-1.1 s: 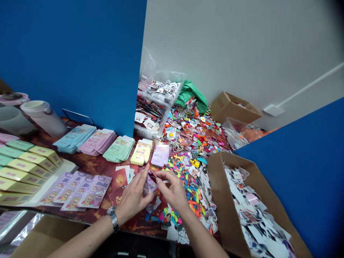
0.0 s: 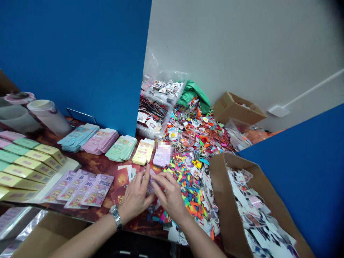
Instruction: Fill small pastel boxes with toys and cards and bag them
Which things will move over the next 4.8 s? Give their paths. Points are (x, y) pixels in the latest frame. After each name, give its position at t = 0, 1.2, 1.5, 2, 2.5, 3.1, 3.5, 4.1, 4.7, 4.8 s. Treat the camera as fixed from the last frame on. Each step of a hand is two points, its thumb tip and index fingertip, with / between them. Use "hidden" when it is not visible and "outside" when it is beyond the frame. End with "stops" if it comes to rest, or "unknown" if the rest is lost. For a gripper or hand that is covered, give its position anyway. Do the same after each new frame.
purple toy box: (151, 182) (153, 185) (153, 185) (153, 185) (153, 185) (149, 187) (123, 196) (101, 189) (98, 196) (98, 196)
left hand: (150, 189)/(149, 166) (154, 191)/(150, 167) (154, 191)/(152, 168) (154, 191)/(150, 167) (151, 193)/(150, 169) (148, 195)/(150, 172) (118, 203)/(125, 183) (101, 190)/(105, 175) (140, 204)/(146, 187) (140, 203)/(145, 187)
right hand: (154, 183)/(150, 175) (157, 180)/(153, 168) (156, 180)/(151, 167) (159, 179)/(153, 172) (158, 185)/(158, 168) (156, 191)/(156, 173) (134, 196)/(135, 176) (124, 212)/(122, 191) (160, 160)/(162, 146) (160, 157)/(162, 145)

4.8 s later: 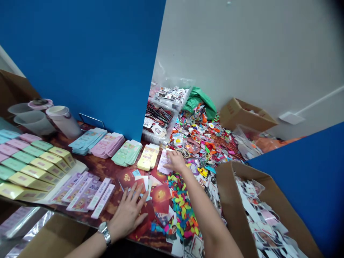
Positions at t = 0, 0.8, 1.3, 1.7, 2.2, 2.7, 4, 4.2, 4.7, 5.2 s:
purple toy box: (165, 161) (161, 176) (158, 184) (156, 184) (164, 178) (149, 184) (156, 195) stops
red card: (161, 196) hidden hidden hidden hidden (161, 198) (157, 194) (157, 192) stops
small toy packet: hidden hidden hidden hidden hidden hidden (194, 167) (197, 165) (166, 187) hidden
left hand: (143, 210)/(149, 194) (161, 183)/(156, 169) (160, 192)/(158, 173) (156, 189)/(152, 166) (162, 198)/(146, 165) (155, 195)/(149, 172) (154, 202)/(155, 180) (155, 201)/(155, 179) stops
right hand: (165, 163)/(166, 151) (166, 184)/(164, 176) (164, 179)/(160, 176) (163, 189)/(159, 174) (175, 175)/(174, 171) (163, 202)/(165, 185) (196, 172)/(198, 167) (199, 170)/(199, 168) (171, 196)/(166, 194) (191, 178)/(188, 176)

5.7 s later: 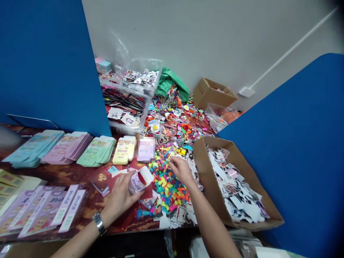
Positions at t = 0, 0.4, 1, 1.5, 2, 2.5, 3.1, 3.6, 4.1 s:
left hand: (140, 189)/(135, 170) (140, 187)/(137, 170) (144, 188)/(136, 171) (141, 189)/(141, 171) (141, 186)/(134, 167) (138, 184)/(133, 166) (137, 186)/(131, 166) (139, 185)/(130, 163) (139, 188)/(131, 166)
right hand: (170, 162)/(168, 163) (147, 180)/(140, 173) (176, 156)/(175, 156) (147, 181)/(142, 182) (166, 149)/(164, 148) (141, 177)/(138, 176) (154, 171)/(150, 171) (164, 168)/(162, 168) (145, 185)/(142, 175)

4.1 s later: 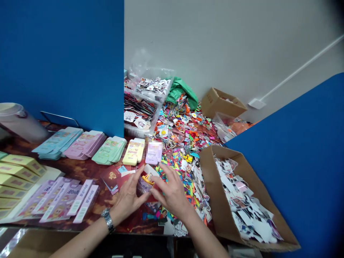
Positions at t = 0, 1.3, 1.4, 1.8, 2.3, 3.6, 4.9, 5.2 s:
purple toy box: (146, 182) (143, 184) (143, 184) (143, 184) (141, 186) (142, 183) (138, 183) (119, 194)
left hand: (147, 189)/(142, 167) (145, 190)/(141, 167) (145, 190)/(140, 166) (144, 191)/(139, 166) (142, 192)/(139, 167) (143, 188)/(137, 165) (139, 189)/(133, 166) (111, 205)/(118, 184)
right hand: (155, 186)/(152, 177) (151, 181)/(146, 179) (151, 181)/(145, 173) (148, 184)/(143, 179) (145, 186)/(140, 169) (147, 178)/(143, 169) (143, 188)/(144, 170) (124, 195)/(120, 179)

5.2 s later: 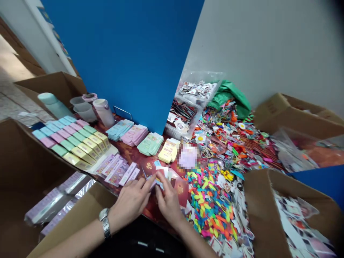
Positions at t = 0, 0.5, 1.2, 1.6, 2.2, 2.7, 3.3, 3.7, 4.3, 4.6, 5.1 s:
purple toy box: (133, 177) (133, 177) (133, 172) (135, 171) (135, 171) (135, 170) (132, 173) (133, 175) (108, 155) (106, 154) (104, 156)
purple toy box: (156, 183) (133, 180) (139, 172) (141, 170) (141, 169) (140, 168) (138, 169) (138, 171) (113, 151) (111, 150) (109, 153)
row of purple toy boxes: (116, 169) (113, 168) (115, 175) (120, 175) (120, 175) (119, 176) (118, 183) (120, 183) (93, 167) stops
left hand: (149, 191)/(156, 174) (125, 172)/(125, 161) (111, 188)/(109, 166) (119, 187)/(123, 172) (120, 186)/(124, 170) (121, 187)/(122, 170) (115, 202)/(111, 190) (118, 201)/(116, 189) (99, 182)/(91, 171) (96, 175)/(92, 165) (88, 164)/(89, 160)
right hand: (159, 186)/(158, 171) (138, 182)/(141, 167) (137, 183)/(139, 164) (132, 182)/(127, 169) (130, 182)/(129, 164) (129, 180)/(130, 162) (136, 183)/(135, 169) (138, 186)/(134, 173) (112, 162)/(110, 150) (111, 159)/(108, 149) (101, 152)/(102, 147)

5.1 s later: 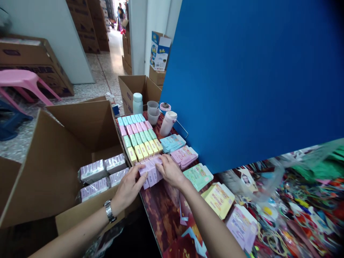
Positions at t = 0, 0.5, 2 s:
purple toy box: (155, 168) (154, 166) (157, 186)
purple toy box: (160, 166) (158, 165) (161, 187)
row of purple toy boxes: (147, 173) (145, 170) (156, 186)
left hand: (146, 173)/(146, 167) (144, 164)/(144, 163) (138, 139)/(128, 128)
right hand: (157, 164)/(157, 157) (152, 155)/(157, 153) (138, 136)/(145, 125)

